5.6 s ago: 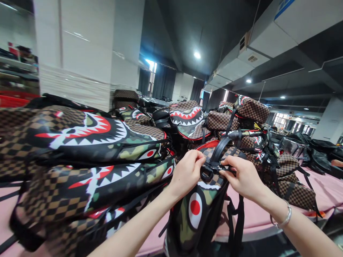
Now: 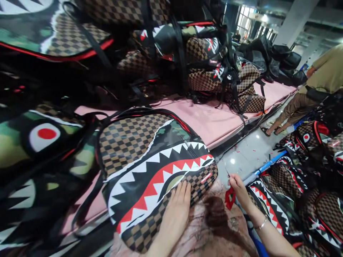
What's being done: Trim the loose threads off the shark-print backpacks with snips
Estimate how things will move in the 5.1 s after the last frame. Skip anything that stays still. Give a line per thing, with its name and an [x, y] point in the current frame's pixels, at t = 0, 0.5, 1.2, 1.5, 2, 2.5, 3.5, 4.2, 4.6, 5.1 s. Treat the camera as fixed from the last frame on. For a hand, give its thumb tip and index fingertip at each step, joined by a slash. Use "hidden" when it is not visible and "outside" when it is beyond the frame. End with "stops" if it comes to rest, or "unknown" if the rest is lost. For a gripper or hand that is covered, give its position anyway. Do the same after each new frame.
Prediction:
checkered camo shark-print backpack: [155, 175] [161, 180] [158, 177] [157, 179] [160, 178] [160, 179] [162, 180] [162, 179] [164, 180] [161, 182]
black thread snips with red tie: [229, 178] [234, 187] [229, 191] [231, 189] [230, 199] [226, 203] [235, 179] [230, 177] [232, 175] [223, 181]
left hand: [187, 202]/[191, 184] [212, 180]/[214, 183] [220, 181]/[218, 185] [218, 174]/[217, 178] [206, 193]/[212, 195] [205, 192]/[210, 194] [190, 183]/[187, 170] [197, 196]/[197, 197] stops
right hand: [231, 176]/[229, 180] [233, 187]/[234, 190] [227, 191]/[228, 191] [228, 189]/[229, 192] [228, 203]/[227, 199] [222, 205]/[219, 196] [233, 181]/[231, 178] [227, 181]/[227, 179] [228, 180]/[227, 178] [222, 184]/[221, 184]

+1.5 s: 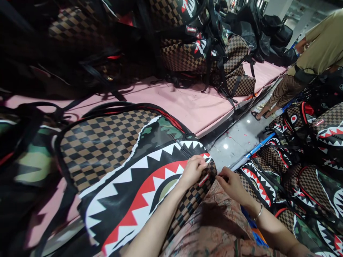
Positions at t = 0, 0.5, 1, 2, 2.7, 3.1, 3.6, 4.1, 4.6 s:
checkered camo shark-print backpack: [134, 177] [137, 176] [137, 177] [138, 179] [138, 178] [140, 179] [136, 182] [139, 182] [142, 181]
black thread snips with red tie: [221, 176] [219, 187] [215, 191] [224, 166] [220, 164] [221, 163] [212, 170] [211, 172] [220, 162]
left hand: [206, 163]/[206, 168] [194, 185]/[200, 185] [192, 184]/[199, 185] [174, 177]/[170, 164] [183, 190]/[184, 190] [181, 191]/[181, 191] [182, 190]/[182, 190] [190, 193]/[190, 191] [200, 199]/[204, 192]
right hand: [218, 177]/[219, 180] [218, 191]/[216, 187] [212, 193]/[209, 185] [222, 169]/[221, 166] [217, 169]/[216, 167] [217, 168]/[217, 166] [211, 173]/[210, 173] [210, 174]/[210, 174] [219, 165]/[220, 164]

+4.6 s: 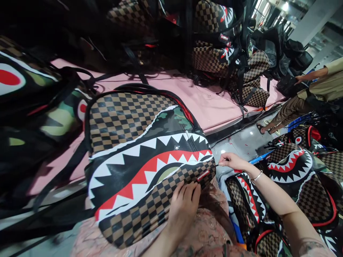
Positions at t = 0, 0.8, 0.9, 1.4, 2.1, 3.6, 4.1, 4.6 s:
checkered camo shark-print backpack: [148, 161] [145, 161] [146, 162] [146, 162] [144, 162] hidden hidden [150, 153]
black thread snips with red tie: [221, 163] [220, 162] [220, 162] [214, 166] [209, 171] hidden [225, 149] [151, 166]
right hand: [219, 165]/[220, 165] [216, 166]/[219, 165] [216, 166]/[219, 164] [214, 168]/[215, 166] [208, 171]/[210, 170] unknown

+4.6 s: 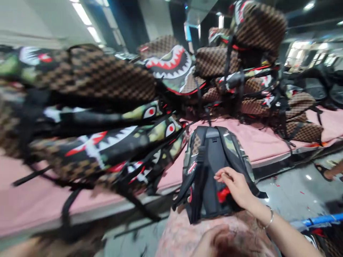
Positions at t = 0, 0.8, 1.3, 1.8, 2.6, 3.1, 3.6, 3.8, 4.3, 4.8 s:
black thread snips with red tie: [225, 176] [212, 195] [199, 189] [198, 187] [197, 203] [206, 204] [205, 202] [207, 200] [207, 204] [206, 206]
left hand: [224, 240]/[224, 232] [189, 208]/[189, 205] [192, 209]/[187, 196] [190, 202]/[192, 204] [184, 204]/[187, 205] [179, 204]/[181, 205] [191, 209]/[187, 205] [188, 209]/[189, 211] [188, 209]/[189, 208] [182, 207]/[188, 211]
right hand: [220, 177]/[216, 179] [211, 199]/[212, 195] [193, 193]/[198, 201] [192, 191]/[197, 200] [200, 208]/[200, 204] [204, 207]/[205, 207] [202, 207]/[203, 203] [205, 204]/[205, 201] [205, 209]/[205, 205] [203, 211]/[204, 208]

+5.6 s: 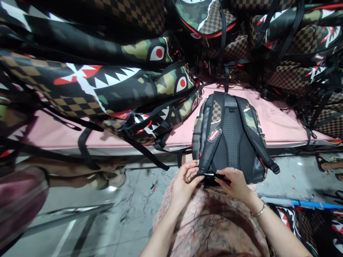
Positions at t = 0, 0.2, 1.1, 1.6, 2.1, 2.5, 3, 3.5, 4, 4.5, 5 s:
checkered camo shark-print backpack: [230, 138] [230, 138] [230, 138] [231, 139] [232, 140] [231, 140] [231, 139] [232, 142] [232, 145] [231, 150] [231, 149]
black thread snips with red tie: [216, 176] [217, 174] [223, 164] [211, 158] [212, 155] [212, 156] [212, 174] [216, 168] [213, 160] [209, 167] [210, 169]
left hand: [203, 176]/[196, 166] [203, 176]/[196, 165] [203, 176]/[198, 169] [201, 169]/[202, 167] [191, 170]/[195, 172] [200, 168]/[201, 172] [195, 166]/[195, 172] unknown
right hand: [217, 180]/[216, 175] [216, 179]/[216, 174] [223, 167]/[221, 166] [206, 162]/[211, 168] [207, 159]/[210, 166] [206, 159]/[211, 166] [212, 179]/[212, 173] [216, 170]/[215, 169] [205, 164]/[210, 169] [211, 174]/[211, 167] [212, 174]/[210, 170]

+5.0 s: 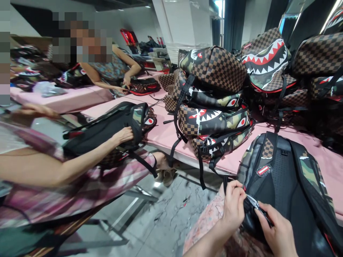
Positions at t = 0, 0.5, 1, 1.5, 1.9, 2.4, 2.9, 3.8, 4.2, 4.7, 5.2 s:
checkered camo shark-print backpack: [287, 194] [284, 185] [283, 185] [284, 185] [283, 185] [284, 183] [283, 185] [281, 191] [281, 188] [282, 195] [283, 185]
black thread snips with red tie: [258, 207] [263, 203] [260, 199] [257, 195] [258, 198] [258, 192] [267, 187] [262, 191] [261, 190] [252, 182] [257, 176]
left hand: [240, 195]/[246, 198] [238, 186]/[240, 191] [238, 187]/[239, 192] [240, 187]/[242, 193] [249, 193]/[254, 188] [243, 189]/[244, 189] [240, 194]/[242, 196] [243, 191]/[241, 199] [235, 192]/[236, 184] [244, 194]/[246, 186] [240, 186]/[240, 180]
right hand: [260, 214]/[257, 208] [262, 207]/[260, 202] [259, 200]/[257, 197] [260, 196]/[258, 193] [263, 202]/[260, 197] [263, 196]/[261, 192] [262, 189]/[261, 188] [254, 194]/[259, 200] [252, 192]/[256, 197] [250, 183]/[250, 187] [253, 178]/[254, 173]

